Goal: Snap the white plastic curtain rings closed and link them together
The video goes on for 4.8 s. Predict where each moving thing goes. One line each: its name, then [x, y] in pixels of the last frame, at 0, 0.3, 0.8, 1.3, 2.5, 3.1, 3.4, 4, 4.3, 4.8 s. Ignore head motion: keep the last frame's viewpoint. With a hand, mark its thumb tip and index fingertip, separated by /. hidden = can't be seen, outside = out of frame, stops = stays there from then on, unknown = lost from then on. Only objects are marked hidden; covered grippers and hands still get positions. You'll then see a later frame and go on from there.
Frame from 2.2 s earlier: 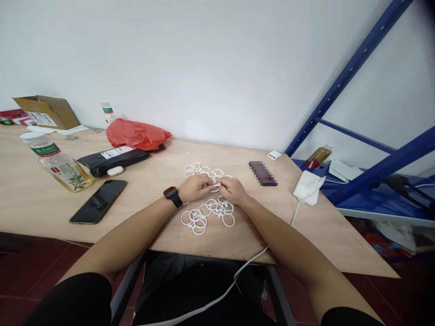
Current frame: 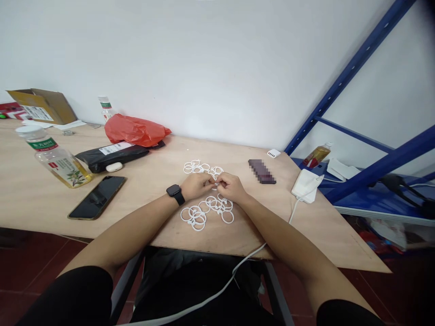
white plastic curtain ring: [215, 186] [216, 186] [217, 171] hidden hidden hidden hidden hidden hidden hidden
white plastic curtain ring: [211, 201] [211, 201] [212, 200] [211, 182] [217, 171] hidden hidden hidden hidden hidden
white plastic curtain ring: [204, 206] [204, 206] [204, 206] [204, 206] [207, 199] [207, 190] [206, 190] stops
left hand: [214, 184]/[213, 185] [215, 187]/[214, 188] [214, 200]/[216, 198] [209, 178]/[209, 179] [211, 196]/[209, 194] [210, 186]/[212, 185] [208, 184]/[213, 184] [205, 185]/[213, 185] [205, 186]/[211, 187] [205, 183]/[208, 187]
right hand: [219, 185]/[216, 186] [221, 184]/[216, 187] [222, 175]/[217, 168] [219, 178]/[214, 175] [223, 175]/[216, 173] [227, 177]/[220, 177] [227, 178]/[220, 178] [226, 177]/[219, 177] [225, 178]/[217, 178] [228, 177]/[221, 178]

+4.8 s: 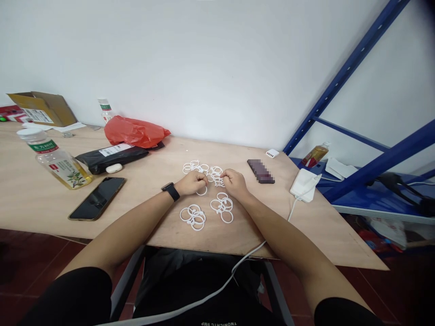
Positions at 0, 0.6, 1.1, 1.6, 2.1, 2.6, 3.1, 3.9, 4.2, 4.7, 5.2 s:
white plastic curtain ring: [202, 189] [203, 173] [211, 180] [213, 182] [215, 181] [215, 182] [205, 168] hidden hidden hidden hidden
white plastic curtain ring: [226, 204] [226, 204] [226, 204] [226, 204] [226, 204] [226, 204] [226, 204] [216, 185] stops
left hand: [204, 183]/[207, 187] [203, 174]/[205, 167] [212, 180]/[212, 181] [213, 181]/[211, 183] [214, 183]/[213, 185] [215, 185]/[212, 188] [205, 173]/[204, 171] [214, 187]/[217, 185] [213, 183]/[214, 181] [214, 185]/[214, 184] [214, 186]/[213, 186]
right hand: [227, 177]/[220, 178] [226, 177]/[217, 176] [216, 180]/[212, 176] [218, 180]/[211, 176] [220, 181]/[213, 181] [221, 181]/[212, 182] [224, 179]/[217, 177] [219, 180]/[217, 179] [217, 183]/[213, 179] stops

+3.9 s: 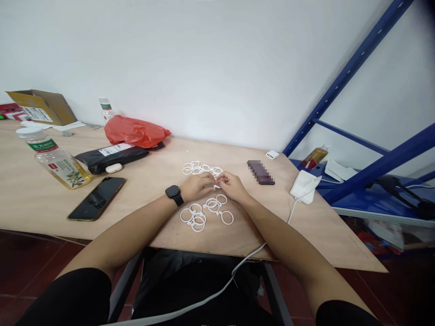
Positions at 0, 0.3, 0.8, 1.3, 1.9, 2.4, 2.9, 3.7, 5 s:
white plastic curtain ring: [217, 186] [214, 183] [213, 183] [215, 184] [215, 185] [215, 174] hidden hidden hidden
white plastic curtain ring: [221, 199] [221, 199] [221, 199] [221, 199] [221, 199] [221, 199] [217, 195] [214, 183] [215, 174]
left hand: [214, 188]/[218, 186] [214, 184]/[214, 182] [214, 186]/[214, 185] [215, 186]/[213, 187] [214, 186]/[213, 188] [210, 180]/[210, 179] [210, 183]/[212, 180] [211, 180]/[214, 179] [205, 194]/[203, 194]
right hand: [220, 180]/[217, 180] [218, 184]/[214, 180] [216, 185]/[212, 181] [217, 186]/[213, 181] [218, 186]/[214, 184] [220, 181]/[215, 173] [218, 192]/[216, 193] [218, 181]/[217, 180] [218, 181]/[215, 177]

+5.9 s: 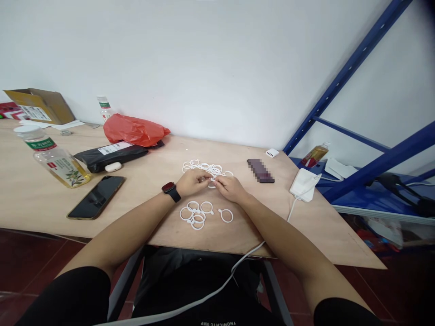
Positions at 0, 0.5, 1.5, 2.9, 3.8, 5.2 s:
white plastic curtain ring: [212, 183] [210, 183] [219, 172] hidden hidden hidden
white plastic curtain ring: [207, 207] [207, 207] [207, 202] [213, 186] [211, 181] hidden
white plastic curtain ring: [227, 216] [227, 216] [227, 216] [227, 216] [227, 216] [219, 179]
left hand: [210, 179]/[214, 179] [208, 184]/[212, 182] [207, 199]/[209, 199] [210, 184]/[214, 183] [206, 181]/[213, 182] [216, 185]/[218, 177]
right hand: [214, 182]/[215, 186] [211, 185]/[211, 188] [219, 176]/[217, 173] [218, 186]/[216, 189] [214, 184]/[214, 187] [222, 175]/[217, 175]

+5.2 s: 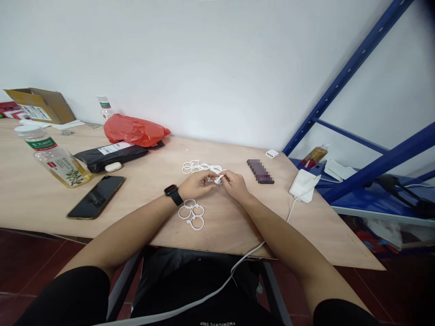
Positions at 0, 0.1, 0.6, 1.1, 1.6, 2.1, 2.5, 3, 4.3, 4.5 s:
white plastic curtain ring: [190, 204] [190, 204] [190, 204] [190, 204] [190, 204] [198, 190] [204, 192] [211, 187] [218, 171] hidden
white plastic curtain ring: [198, 210] [198, 210] [198, 210] [198, 210] [198, 210] [198, 210] [198, 210] [198, 210] [212, 191] [211, 181]
left hand: [216, 186]/[218, 178] [215, 185]/[218, 180] [213, 178]/[214, 177] [209, 181]/[212, 181] [202, 188]/[205, 187] [199, 190]/[199, 192] [203, 188]/[203, 189] [208, 183]/[207, 183] [212, 194]/[214, 194] [212, 183]/[212, 184]
right hand: [221, 176]/[217, 176] [222, 177]/[216, 174] [217, 179]/[213, 179] [212, 184]/[215, 187] [221, 174]/[219, 171] [214, 183]/[211, 179] [211, 190]/[208, 187] [215, 183]/[214, 186] [226, 172]/[223, 167] [223, 177]/[217, 171]

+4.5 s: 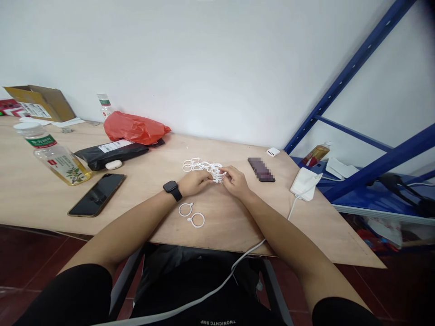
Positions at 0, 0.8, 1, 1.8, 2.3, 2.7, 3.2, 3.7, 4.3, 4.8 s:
white plastic curtain ring: [212, 179] [215, 184] [215, 184] [220, 172] hidden hidden hidden hidden hidden hidden
white plastic curtain ring: [185, 209] [185, 209] [185, 209] [201, 192] [210, 187] [214, 185] [215, 188] [223, 165] hidden hidden
white plastic curtain ring: [198, 220] [198, 220] [198, 220] [198, 220] [198, 220] [198, 220] [198, 220] [198, 220] [206, 190] [212, 180]
left hand: [213, 181]/[213, 182] [215, 183]/[213, 186] [215, 183]/[213, 184] [203, 188]/[201, 189] [213, 185]/[211, 184] [213, 186]/[213, 186] [213, 187]/[215, 188] [201, 215]/[206, 203] [206, 190]/[209, 190] [214, 184]/[214, 184]
right hand: [223, 175]/[218, 170] [220, 182]/[214, 183] [221, 181]/[214, 182] [217, 177]/[213, 174] [216, 184]/[212, 184] [219, 185]/[214, 185] [220, 184]/[216, 188] [227, 170]/[223, 165] [218, 181]/[212, 177] [218, 179]/[212, 177]

